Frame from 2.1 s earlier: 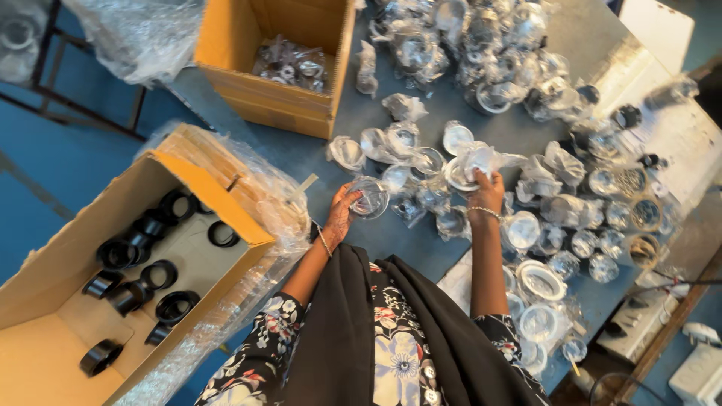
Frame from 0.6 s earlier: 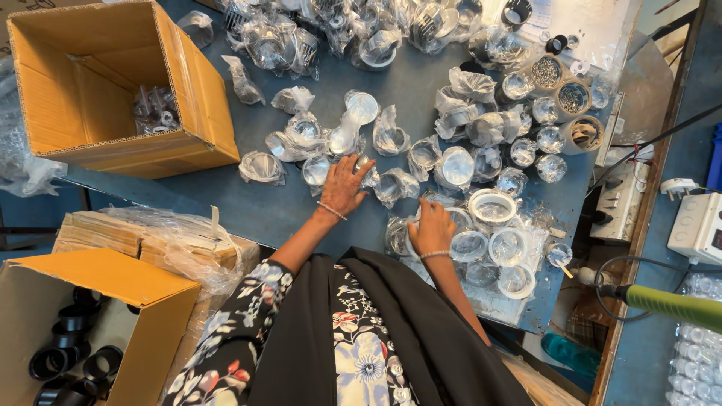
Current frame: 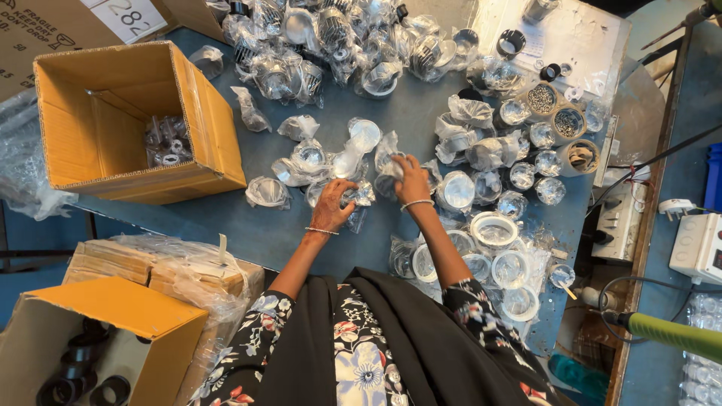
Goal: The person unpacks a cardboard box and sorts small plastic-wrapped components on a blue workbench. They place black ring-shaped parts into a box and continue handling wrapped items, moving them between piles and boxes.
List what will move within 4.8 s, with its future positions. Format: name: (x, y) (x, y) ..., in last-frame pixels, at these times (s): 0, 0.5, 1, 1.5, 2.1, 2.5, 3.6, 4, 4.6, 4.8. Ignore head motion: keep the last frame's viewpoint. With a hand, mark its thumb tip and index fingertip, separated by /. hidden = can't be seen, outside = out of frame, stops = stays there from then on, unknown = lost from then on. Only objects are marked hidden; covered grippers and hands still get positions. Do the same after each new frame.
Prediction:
clear wrapped reflector: (361, 194) (361, 194) (361, 194) (361, 194) (361, 194) (365, 196) (543, 166) (550, 166) stops
plastic-wrapped metal ring: (389, 158) (448, 108) (460, 118) (471, 123) stops
plastic-wrapped metal ring: (388, 184) (444, 127) (444, 148) stops
plastic-wrapped grey ring: (430, 175) (445, 159) (458, 158) (474, 156) stops
wrapped white disc: (363, 134) (363, 134) (363, 134) (370, 132) (451, 194) (464, 189) stops
white part in crumpled plastic: (347, 161) (347, 161) (347, 151) (336, 178) (446, 196) (456, 191) stops
wrapped shiny reflector: (308, 156) (308, 156) (308, 156) (308, 156) (308, 156) (308, 156) (308, 156) (308, 156) (327, 167) (338, 160)
small wrapped white ring: (290, 171) (290, 171) (290, 171) (290, 171) (290, 171) (290, 171) (290, 171) (290, 171) (307, 169) (297, 176)
left hand: (354, 204)/(354, 188) (346, 197)/(342, 178) (353, 159)/(345, 164) (332, 174)/(334, 171) (427, 202)/(422, 182) (362, 204)/(368, 176) (332, 181)/(329, 165) (314, 184)/(302, 166) (321, 175)/(324, 159) (308, 185)/(314, 170)
right hand: (400, 179)/(393, 157) (455, 136)/(459, 117) (467, 112)/(491, 82) (368, 140)/(375, 132) (449, 212)/(454, 203) (455, 213)/(466, 193) (528, 162)/(559, 153) (546, 159)/(586, 144) (331, 182)/(323, 145) (328, 174)/(329, 139)

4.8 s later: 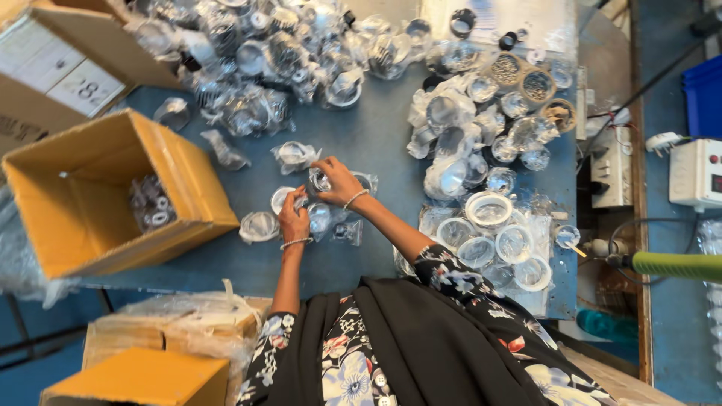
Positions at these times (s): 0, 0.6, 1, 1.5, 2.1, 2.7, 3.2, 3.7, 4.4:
wrapped shiny reflector: (322, 177) (508, 81) (487, 87) (505, 75) (506, 91) stops
small wrapped white ring: (287, 201) (281, 203) (281, 201) (284, 211) (301, 218) (329, 207) (336, 208) (323, 196) (344, 189)
left hand: (299, 206)/(302, 191) (293, 206)/(298, 189) (295, 194)/(298, 182) (276, 204)/(267, 193) (296, 214)/(291, 196) (312, 211)/(312, 202) (333, 216)/(329, 209) (326, 197)/(312, 187) (312, 201)/(302, 203)
right hand: (316, 192)/(308, 158) (491, 85)/(519, 56) (462, 99)/(496, 55) (497, 75)/(510, 59) (313, 205)/(296, 200) (330, 198)/(333, 195) (336, 205)/(336, 201) (321, 203)/(318, 194) (342, 197)/(344, 184)

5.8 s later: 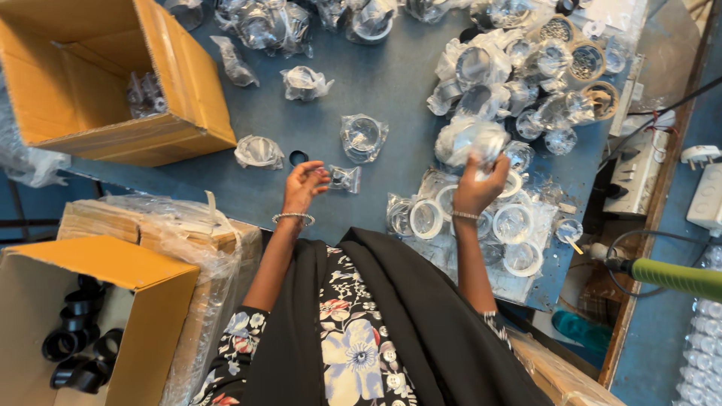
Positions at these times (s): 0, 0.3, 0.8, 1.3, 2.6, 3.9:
small wrapped white ring: (479, 144) (457, 130) (460, 137) stops
wrapped silver-white disc: (465, 143) (451, 133) (456, 141) stops
white ring in clear wrap: (258, 152) (258, 152) (258, 152) (258, 152) (304, 98) (358, 128)
small ring in crumpled wrap: (305, 82) (305, 82) (305, 82) (305, 82) (297, 81) (362, 117)
small bagged metal part: (344, 178) (344, 178) (337, 173) (254, 136) hidden hidden
small black ring: (298, 159) (298, 159) (298, 159) (305, 167) (111, 360) (304, 88)
left hand: (322, 166)/(324, 157) (300, 166)/(295, 160) (304, 167)/(287, 145) (315, 169)/(305, 161) (118, 344)/(98, 354) (319, 99)/(313, 68)
right hand: (473, 155)/(486, 161) (447, 152)/(459, 135) (346, 197)/(330, 175) (264, 136)/(256, 118) (298, 113)/(304, 99) (350, 133)/(357, 129)

